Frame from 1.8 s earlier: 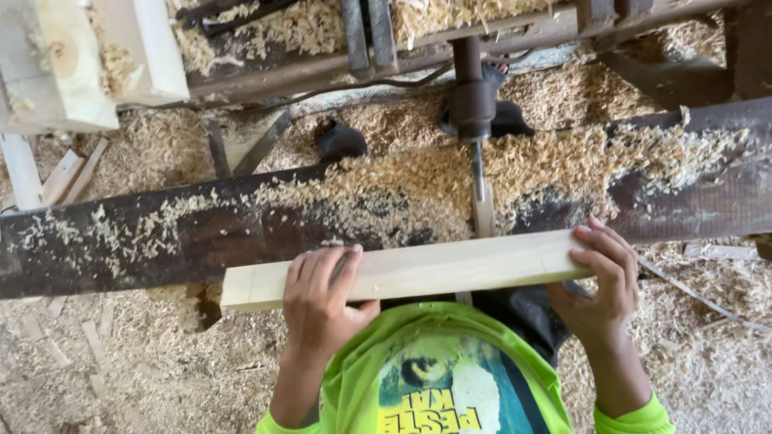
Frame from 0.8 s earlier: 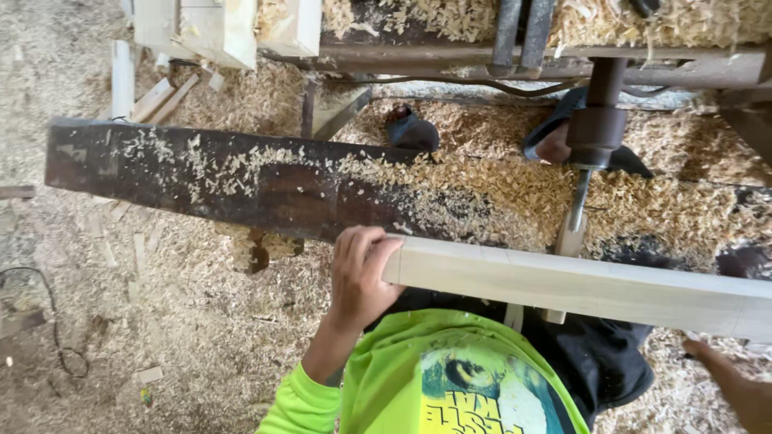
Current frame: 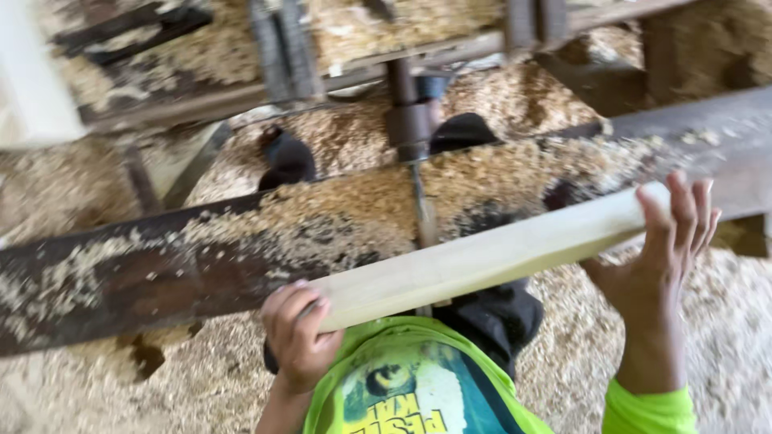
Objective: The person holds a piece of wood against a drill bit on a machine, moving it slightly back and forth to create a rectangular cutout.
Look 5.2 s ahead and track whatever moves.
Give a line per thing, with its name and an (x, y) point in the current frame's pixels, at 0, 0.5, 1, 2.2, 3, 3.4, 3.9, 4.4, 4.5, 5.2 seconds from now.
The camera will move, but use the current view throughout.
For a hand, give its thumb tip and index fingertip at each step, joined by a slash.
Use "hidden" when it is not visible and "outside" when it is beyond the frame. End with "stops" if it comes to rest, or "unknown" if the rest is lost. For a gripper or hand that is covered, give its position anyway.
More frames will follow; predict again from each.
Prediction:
pale square wooden beam with pencil marks: (482, 260) (402, 283) (336, 291) (319, 257) (319, 255) (323, 253) (325, 250) (326, 249) (326, 245) (323, 242)
left hand: (333, 307)/(324, 302) (286, 305)/(246, 290) (395, 293)/(350, 262) (383, 259)/(339, 235) (383, 255)/(340, 233) (384, 250)/(342, 230) (390, 251)/(346, 232) (389, 248)/(345, 229) (388, 245)/(345, 228) (389, 239)/(344, 218)
right hand: (580, 238)/(631, 206) (529, 272)/(566, 242) (481, 290)/(510, 241) (529, 250)/(480, 234) (534, 256)/(482, 238) (537, 258)/(489, 239) (549, 265)/(488, 243) (550, 253)/(491, 229) (550, 245)/(491, 221) (534, 240)/(495, 222)

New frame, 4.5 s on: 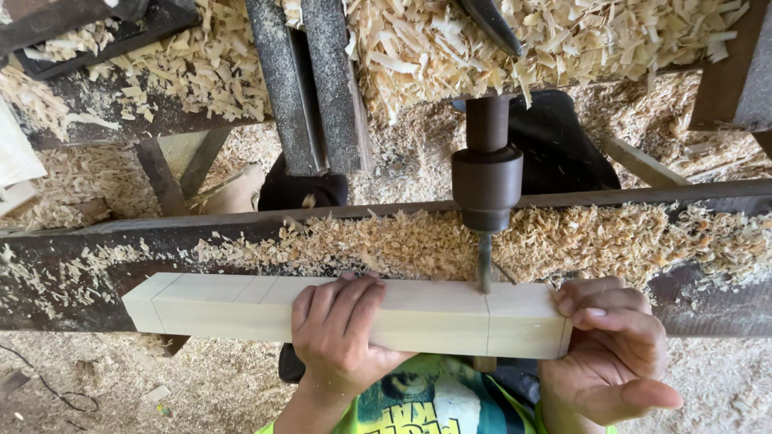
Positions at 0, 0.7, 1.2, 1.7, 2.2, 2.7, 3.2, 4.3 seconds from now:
pale square wooden beam with pencil marks: (350, 313) (345, 316) (288, 330) (288, 319) (285, 316) (283, 311) (283, 302) (325, 329)
left hand: (433, 322)/(376, 294) (436, 319)/(377, 281) (405, 335)/(350, 302) (400, 331)/(345, 295) (397, 330)/(344, 292) (398, 326)/(342, 289) (396, 312)/(340, 279) (434, 355)/(381, 306)
right hand: (680, 388)/(586, 310) (662, 386)/(593, 318) (472, 365)/(500, 325) (467, 365)/(493, 322) (467, 366)/(492, 324) (467, 366)/(490, 327) (470, 347)/(497, 329) (559, 419)/(551, 352)

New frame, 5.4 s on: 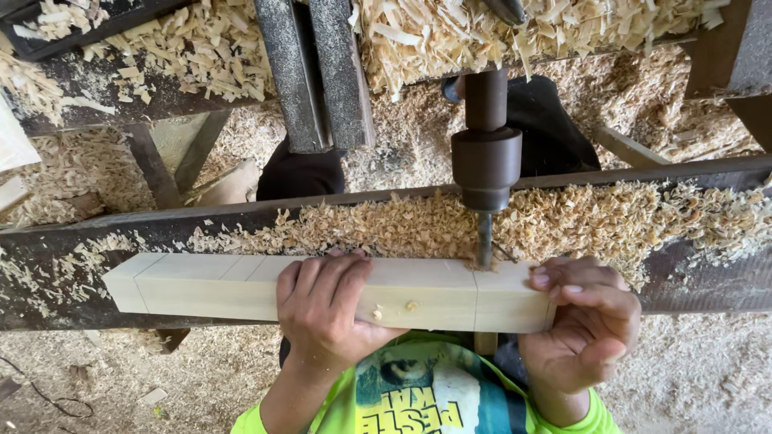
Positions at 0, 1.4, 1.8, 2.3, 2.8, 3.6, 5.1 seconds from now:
pale square wooden beam with pencil marks: (332, 291) (320, 289) (318, 282) (316, 305) (301, 296) (308, 286) (304, 290)
left hand: (428, 307)/(365, 267) (420, 310)/(357, 270) (420, 298)/(356, 262) (413, 304)/(355, 272) (401, 304)/(344, 271) (406, 294)/(346, 263) (394, 298)/(337, 268)
right hand: (631, 349)/(576, 296) (608, 349)/(556, 300) (611, 341)/(561, 292) (596, 330)/(556, 290) (582, 346)/(542, 303) (591, 326)/(555, 288) (587, 333)/(579, 282)

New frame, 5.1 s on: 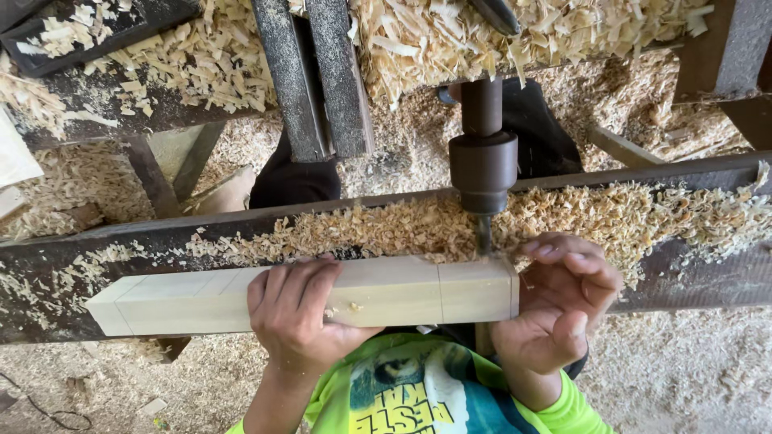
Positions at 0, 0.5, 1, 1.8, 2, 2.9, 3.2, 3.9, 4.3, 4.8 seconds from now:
pale square wooden beam with pencil marks: (304, 297) (303, 315) (297, 308) (295, 306) (286, 304) (280, 277) (276, 282) (301, 291) (307, 306) (322, 326)
left hand: (394, 302)/(336, 274) (411, 306)/(355, 281) (406, 308)/(350, 281) (401, 306)/(344, 281) (399, 294)/(341, 271) (406, 280)/(345, 257) (405, 281)/(344, 258) (421, 290)/(357, 263) (425, 295)/(368, 270) (433, 304)/(380, 272)
right hand: (584, 329)/(575, 279) (499, 290)/(510, 286) (498, 306)/(510, 296) (496, 291)/(508, 286) (496, 291)/(509, 286) (516, 275)/(524, 284) (514, 275)/(525, 285) (529, 276)/(534, 292) (544, 283)/(543, 296) (555, 298)/(552, 314)

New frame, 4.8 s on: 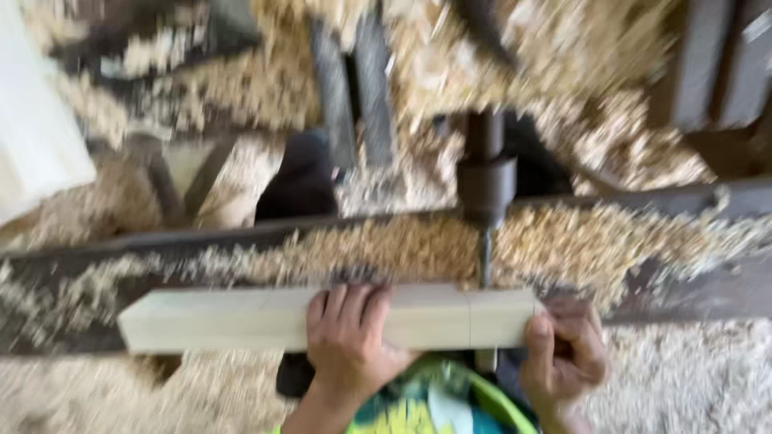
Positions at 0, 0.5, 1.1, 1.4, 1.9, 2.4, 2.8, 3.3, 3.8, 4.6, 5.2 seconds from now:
pale square wooden beam with pencil marks: (330, 318) (340, 292) (341, 291) (339, 292) (338, 299) (335, 277) (322, 298) (317, 317) (309, 316) (308, 304) (314, 301)
left hand: (431, 300)/(385, 270) (438, 305)/(391, 278) (441, 298)/(395, 273) (434, 306)/(385, 283) (431, 283)/(389, 251) (436, 282)/(388, 251) (421, 302)/(374, 275) (419, 306)/(369, 277) (409, 301)/(364, 270) (408, 293)/(358, 270) (416, 307)/(363, 281)
right hand: (537, 295)/(535, 311) (552, 301)/(553, 312) (548, 301)/(550, 314) (552, 299)/(551, 313) (540, 287)/(538, 301) (546, 278)/(547, 290) (536, 289)/(539, 304) (522, 294)/(526, 309) (512, 288)/(513, 307) (515, 275)/(519, 285) (515, 296)/(520, 307)

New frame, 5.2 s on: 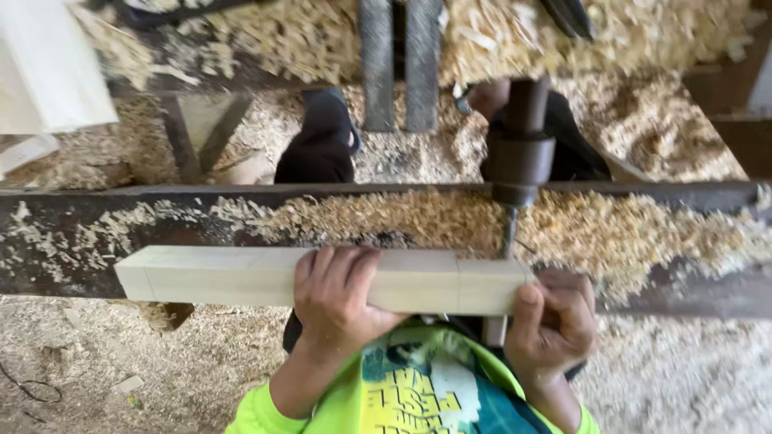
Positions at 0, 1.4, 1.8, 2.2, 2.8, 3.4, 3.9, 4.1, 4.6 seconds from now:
pale square wooden beam with pencil marks: (326, 280) (364, 270) (363, 276) (349, 269) (320, 294) (315, 281) (315, 282) (314, 261) (350, 282)
left hand: (432, 292)/(377, 262) (461, 276)/(414, 246) (466, 284)/(416, 249) (444, 287)/(401, 256) (425, 286)/(384, 254) (431, 268)/(380, 239) (419, 271)/(375, 240) (424, 274)/(374, 244) (446, 281)/(400, 258)
right hand: (537, 288)/(540, 300) (591, 276)/(590, 275) (658, 305)/(608, 274) (611, 312)/(574, 284) (592, 324)/(557, 289) (602, 309)/(607, 260) (602, 283)/(619, 229) (600, 275)/(621, 221) (604, 275)/(634, 220)

